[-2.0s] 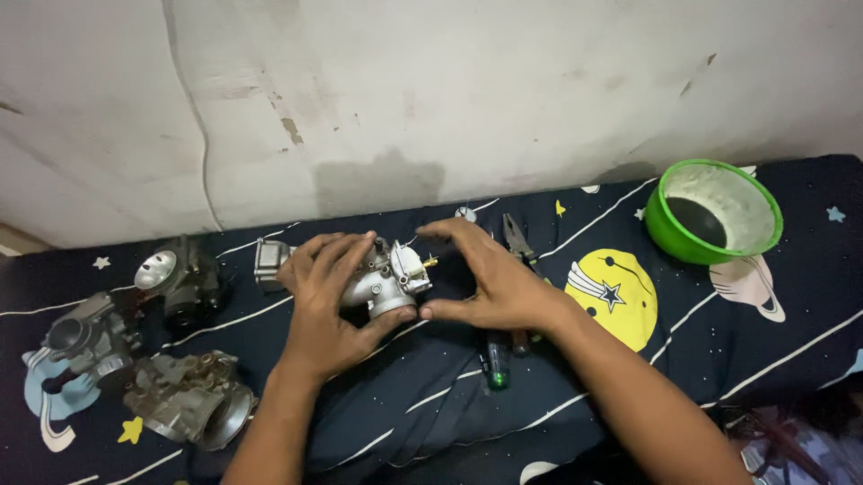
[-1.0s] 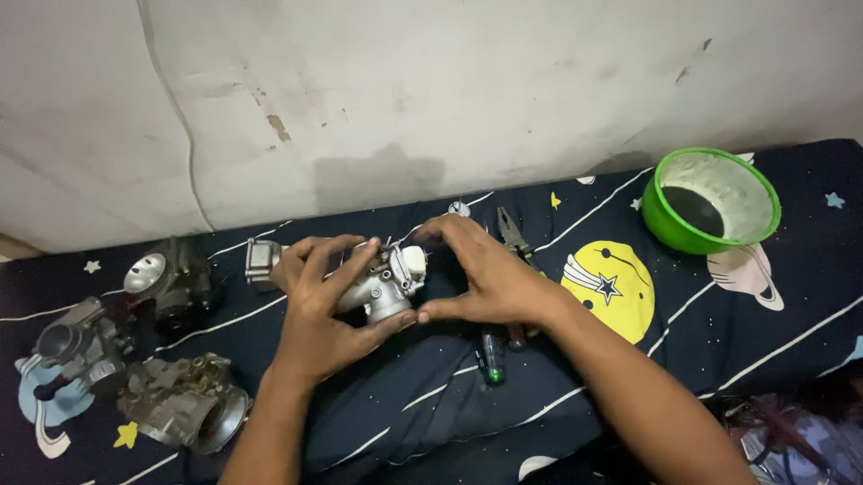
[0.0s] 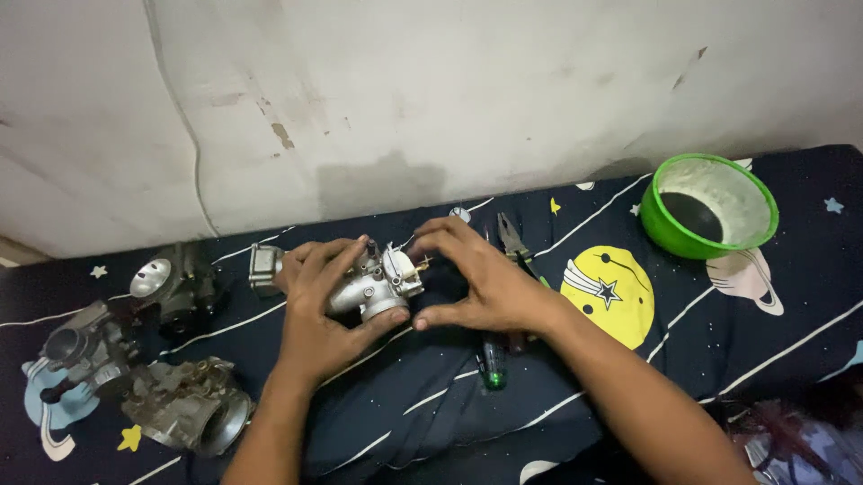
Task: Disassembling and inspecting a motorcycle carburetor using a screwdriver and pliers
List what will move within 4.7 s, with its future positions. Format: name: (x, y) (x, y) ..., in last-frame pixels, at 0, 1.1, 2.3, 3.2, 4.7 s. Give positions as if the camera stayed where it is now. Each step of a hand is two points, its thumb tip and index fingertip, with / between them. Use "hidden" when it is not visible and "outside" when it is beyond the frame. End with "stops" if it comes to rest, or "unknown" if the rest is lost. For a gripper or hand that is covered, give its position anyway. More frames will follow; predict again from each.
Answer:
left hand: (406, 313)/(365, 232) (386, 297)/(335, 227) (396, 305)/(342, 232) (384, 285)/(337, 223) (412, 327)/(378, 253)
right hand: (412, 327)/(412, 251) (410, 305)/(417, 260) (428, 281)/(425, 229) (416, 282)/(418, 228) (414, 274)/(410, 260)

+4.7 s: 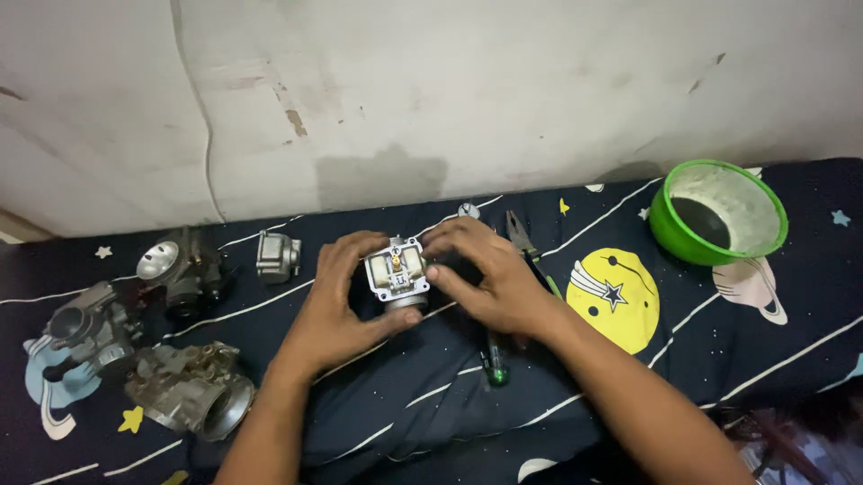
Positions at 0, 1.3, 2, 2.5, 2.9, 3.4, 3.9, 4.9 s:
left hand: (421, 322)/(389, 246) (403, 295)/(374, 256) (409, 297)/(373, 254) (402, 300)/(372, 257) (392, 294)/(375, 258) (389, 287)/(373, 256) stops
right hand: (426, 269)/(422, 254) (417, 287)/(415, 277) (412, 284)/(411, 277) (416, 280)/(416, 279) (421, 277)/(423, 275) (424, 283)/(424, 273) (423, 284)/(424, 277) (440, 261)/(438, 262)

